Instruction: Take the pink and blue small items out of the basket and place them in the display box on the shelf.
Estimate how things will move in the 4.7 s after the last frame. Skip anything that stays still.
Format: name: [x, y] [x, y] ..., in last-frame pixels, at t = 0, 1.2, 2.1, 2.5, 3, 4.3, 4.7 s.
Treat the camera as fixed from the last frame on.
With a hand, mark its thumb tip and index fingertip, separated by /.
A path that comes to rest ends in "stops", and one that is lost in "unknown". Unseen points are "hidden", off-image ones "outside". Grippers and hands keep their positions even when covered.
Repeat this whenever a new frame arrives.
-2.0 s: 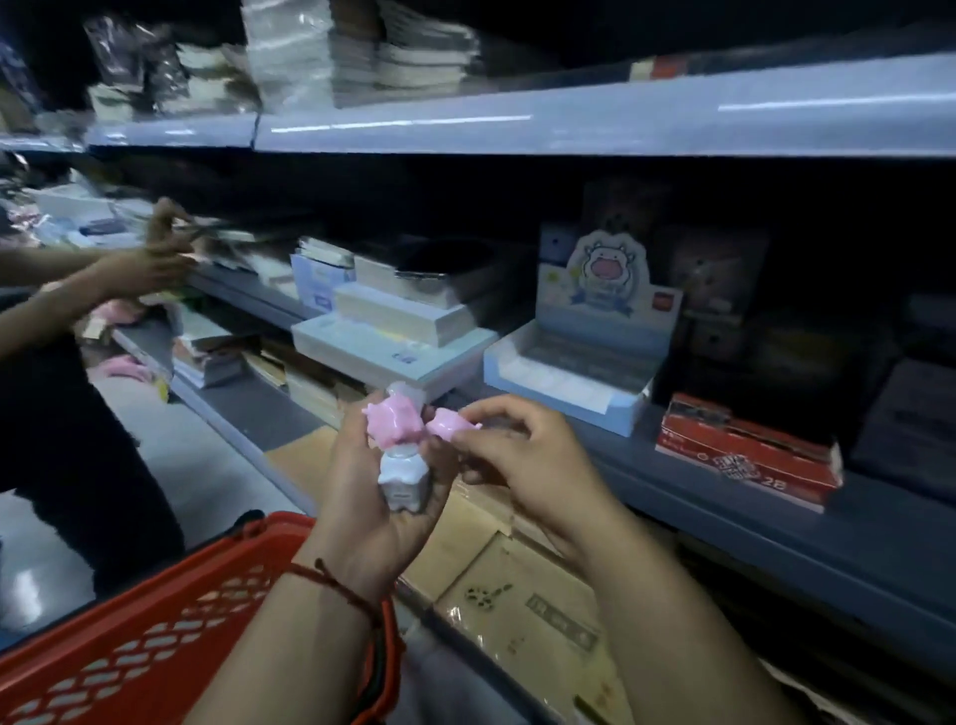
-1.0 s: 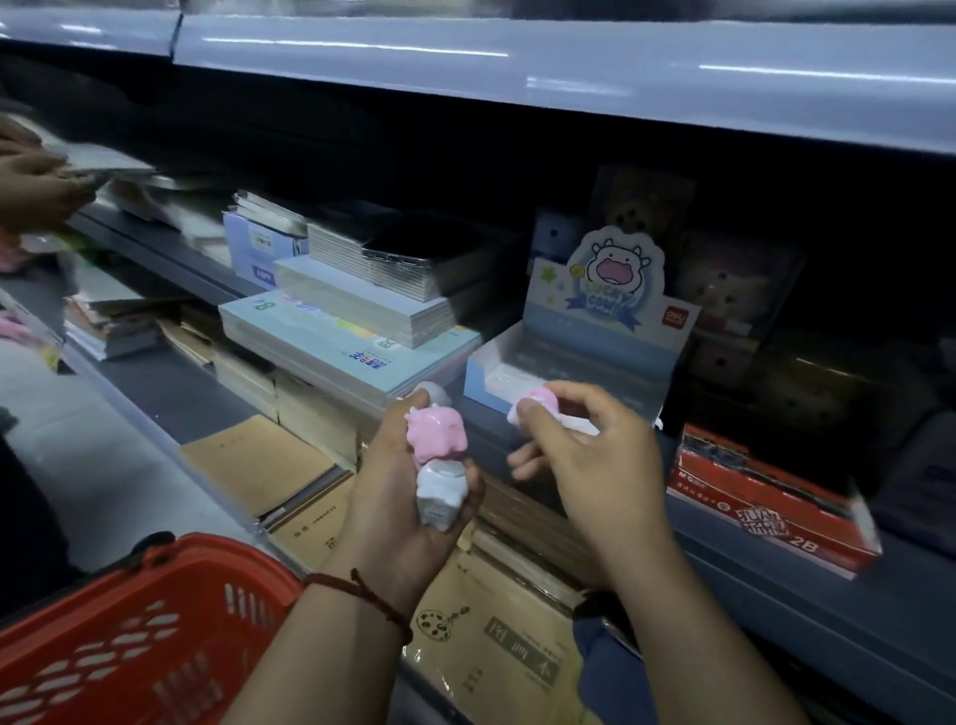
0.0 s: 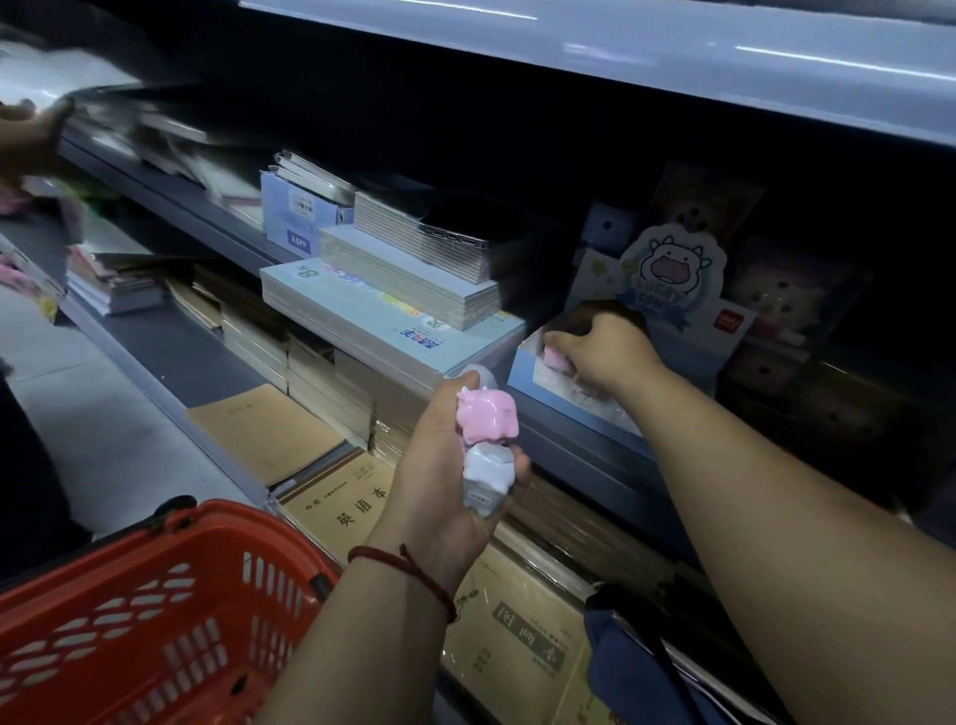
pink cow figure: [487, 416] [519, 423] [605, 343] [597, 366] [599, 374] stops
pink cow figure: hidden [485, 438] [500, 425] [492, 426] [494, 425] [602, 399] [664, 355]
gray cow figure: [476, 378] [472, 391] [496, 380] [490, 381] [480, 381] [515, 402] [512, 419]
gray cow figure: [487, 475] [497, 473] [507, 464] [499, 466] [498, 469] [518, 488] [520, 487]
left hand: [483, 367]/[495, 397] [486, 377]/[505, 394] [502, 361]/[512, 388] [496, 360]/[506, 385] [484, 362]/[509, 393] [522, 382]/[546, 405] [528, 412]/[548, 411]
right hand: [555, 339]/[562, 354] [523, 442]/[502, 403] [599, 345]/[605, 317] [608, 372]/[605, 345] [597, 367]/[591, 324] [579, 414]/[589, 379] [652, 358]/[650, 333]

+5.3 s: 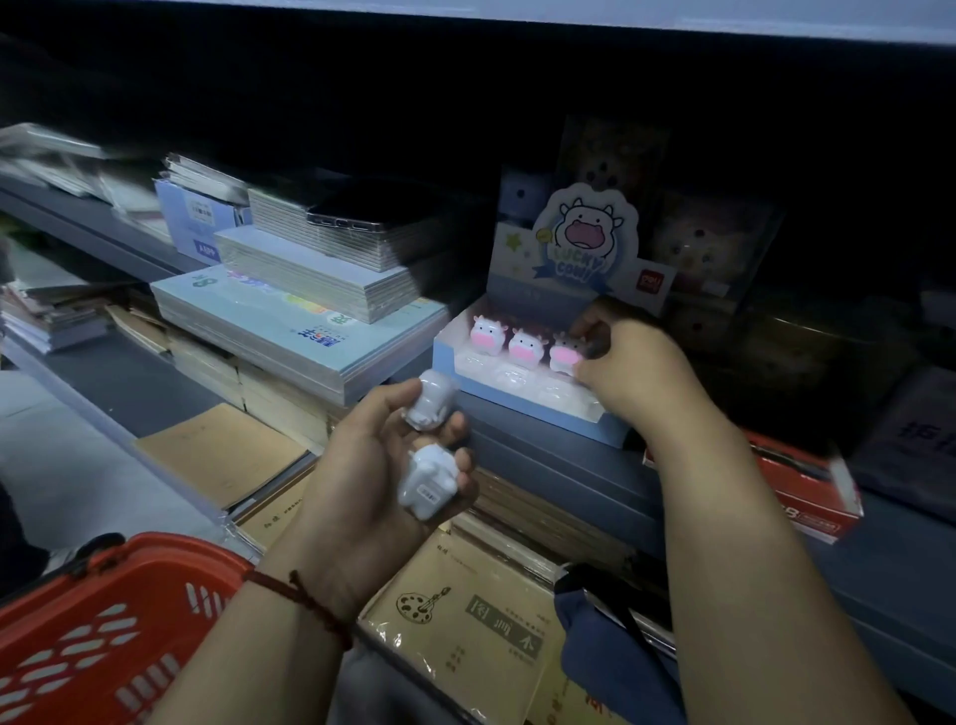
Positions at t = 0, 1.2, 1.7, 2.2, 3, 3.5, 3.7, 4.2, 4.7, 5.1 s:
pink cow figure: [566, 357] [555, 374] hidden hidden [547, 374] stops
gray cow figure: [430, 401] [457, 382] [439, 367] [473, 339] [487, 325] [493, 320] stops
gray cow figure: [429, 480] [430, 488] [414, 476] [410, 484] [431, 484] [421, 422] [402, 388] [402, 401] [460, 366] [457, 378]
left hand: [438, 384]/[456, 408] [471, 374]/[486, 391] [446, 364]/[475, 376] [431, 370]/[449, 378] [452, 389]/[457, 374] [406, 420]/[449, 357] [420, 404]/[431, 354] [455, 438]/[410, 326] [425, 384]/[427, 362] [440, 395]/[438, 369]
right hand: [586, 367]/[573, 342] [547, 368]/[560, 362] [444, 379]/[443, 340] [459, 354]/[472, 331] [487, 316]/[506, 323] [526, 327]/[517, 313] [515, 311]/[498, 297] [409, 386]/[412, 379] [445, 397]/[456, 350] [467, 387]/[467, 353]

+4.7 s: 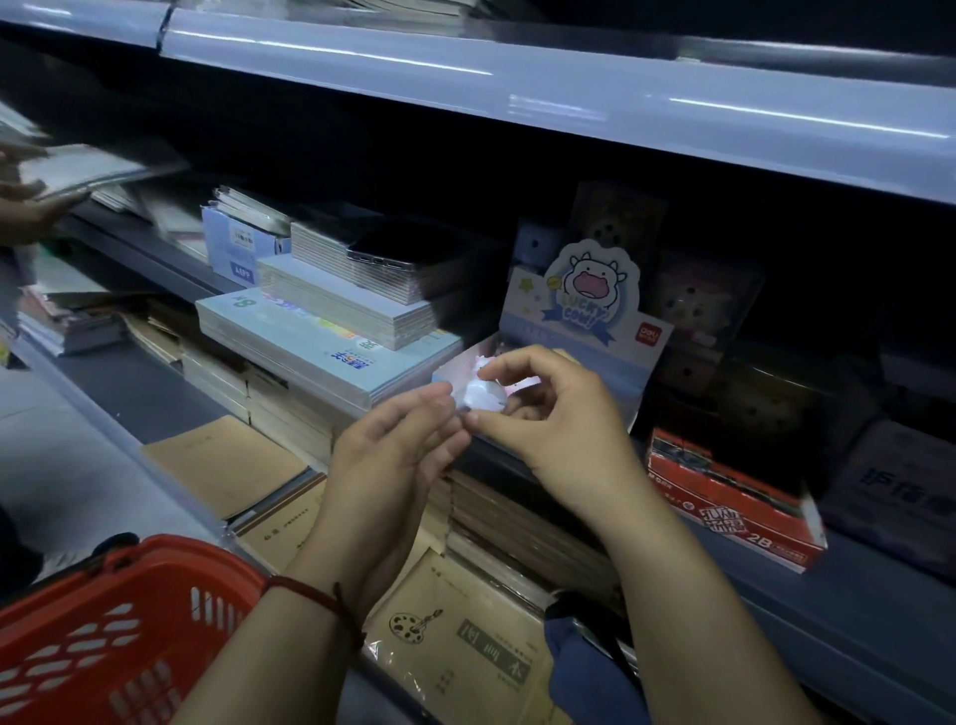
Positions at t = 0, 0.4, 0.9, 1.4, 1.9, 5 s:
gray cow figure: [481, 395] [476, 405] [547, 362] [540, 368] hidden hidden
left hand: [449, 408]/[450, 388] [460, 419]/[458, 396] [502, 469]/[504, 402] [488, 480]/[502, 412] [443, 504]/[448, 425] unknown
right hand: [466, 420]/[479, 380] [485, 413]/[486, 383] [548, 363]/[547, 346] [566, 378]/[542, 358] [561, 386]/[539, 348] outside

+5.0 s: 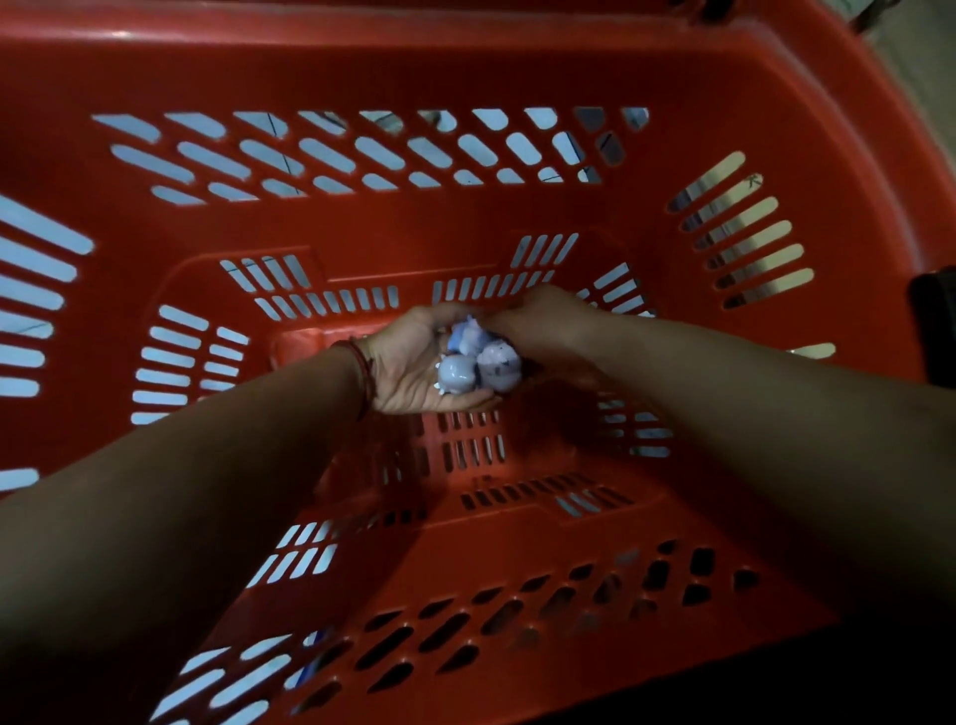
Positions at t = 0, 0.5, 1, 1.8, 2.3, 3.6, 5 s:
right hand: [479, 328]/[473, 339] [505, 315]/[487, 325] [579, 257]/[569, 272] unknown

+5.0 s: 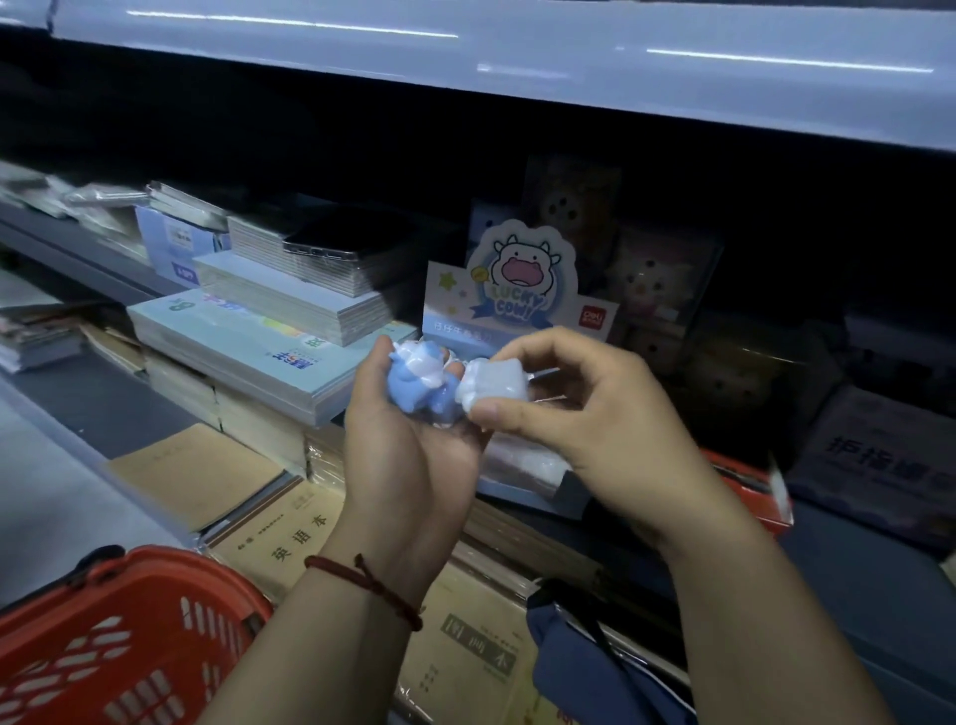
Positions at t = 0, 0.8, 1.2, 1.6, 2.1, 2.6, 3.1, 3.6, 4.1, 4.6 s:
gray cow figure: [494, 386] [576, 378] [565, 388] [562, 384] [559, 394] [558, 393] [561, 392] stops
blue cow figure: [444, 398] [461, 416] [464, 422] [461, 416] [458, 415] [452, 421] [454, 401] [483, 343] [436, 412] [421, 411]
blue cow figure: [415, 375] [432, 391] [438, 394] [430, 386] [426, 386] [412, 394] [401, 388] [370, 420] [314, 460] [326, 457]
left hand: [396, 338]/[452, 350] [419, 351]/[465, 376] [430, 361]/[469, 380] [424, 355]/[463, 376] [420, 350]/[460, 371] [404, 358]/[451, 384] [391, 347]/[465, 363] [376, 364]/[391, 383] [361, 435]/[364, 407] [381, 457]/[378, 409]
right hand: [473, 415]/[493, 374] [556, 401]/[573, 361] [561, 391]/[565, 353] [558, 390]/[556, 354] [559, 389]/[555, 361] [576, 391]/[573, 409] [430, 413]/[426, 375] [471, 348]/[497, 326] [444, 429]/[422, 384] [415, 428]/[407, 379]

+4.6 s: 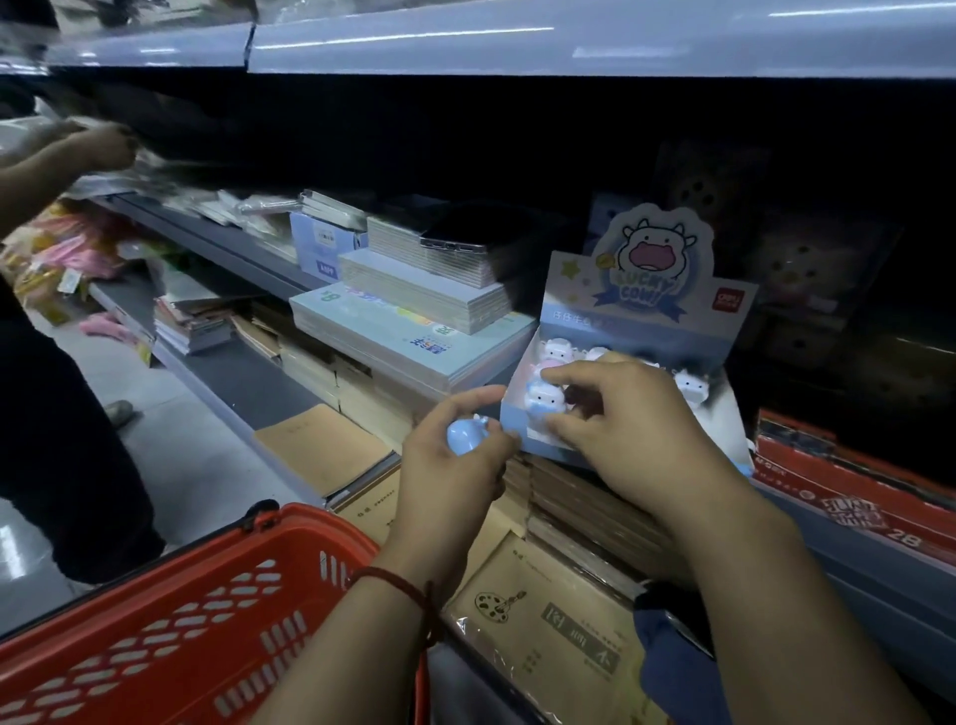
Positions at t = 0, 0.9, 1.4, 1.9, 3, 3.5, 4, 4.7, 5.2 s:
blue cow figure: [544, 399] [532, 406] [537, 392] [542, 379] stops
blue cow figure: [466, 435] [457, 429] [495, 403] [580, 381] [582, 391] stops
red box of 2B erasers: [854, 486] [854, 486] [854, 486] [854, 486] [854, 486] [854, 486] [854, 486] [874, 487] [901, 517]
left hand: [513, 439]/[512, 393] [501, 430]/[503, 388] [533, 418]/[480, 356] [550, 422]/[511, 363] [553, 441]/[539, 370] [568, 438]/[545, 365] [601, 448]/[586, 389] [854, 524]/[829, 463] [919, 554]/[856, 521]
right hand: [545, 413]/[536, 367] [533, 412]/[540, 390] [526, 377]/[528, 388] [570, 382]/[579, 359] [595, 403]/[594, 381] [598, 415]/[595, 380] [629, 406]/[607, 360] outside outside

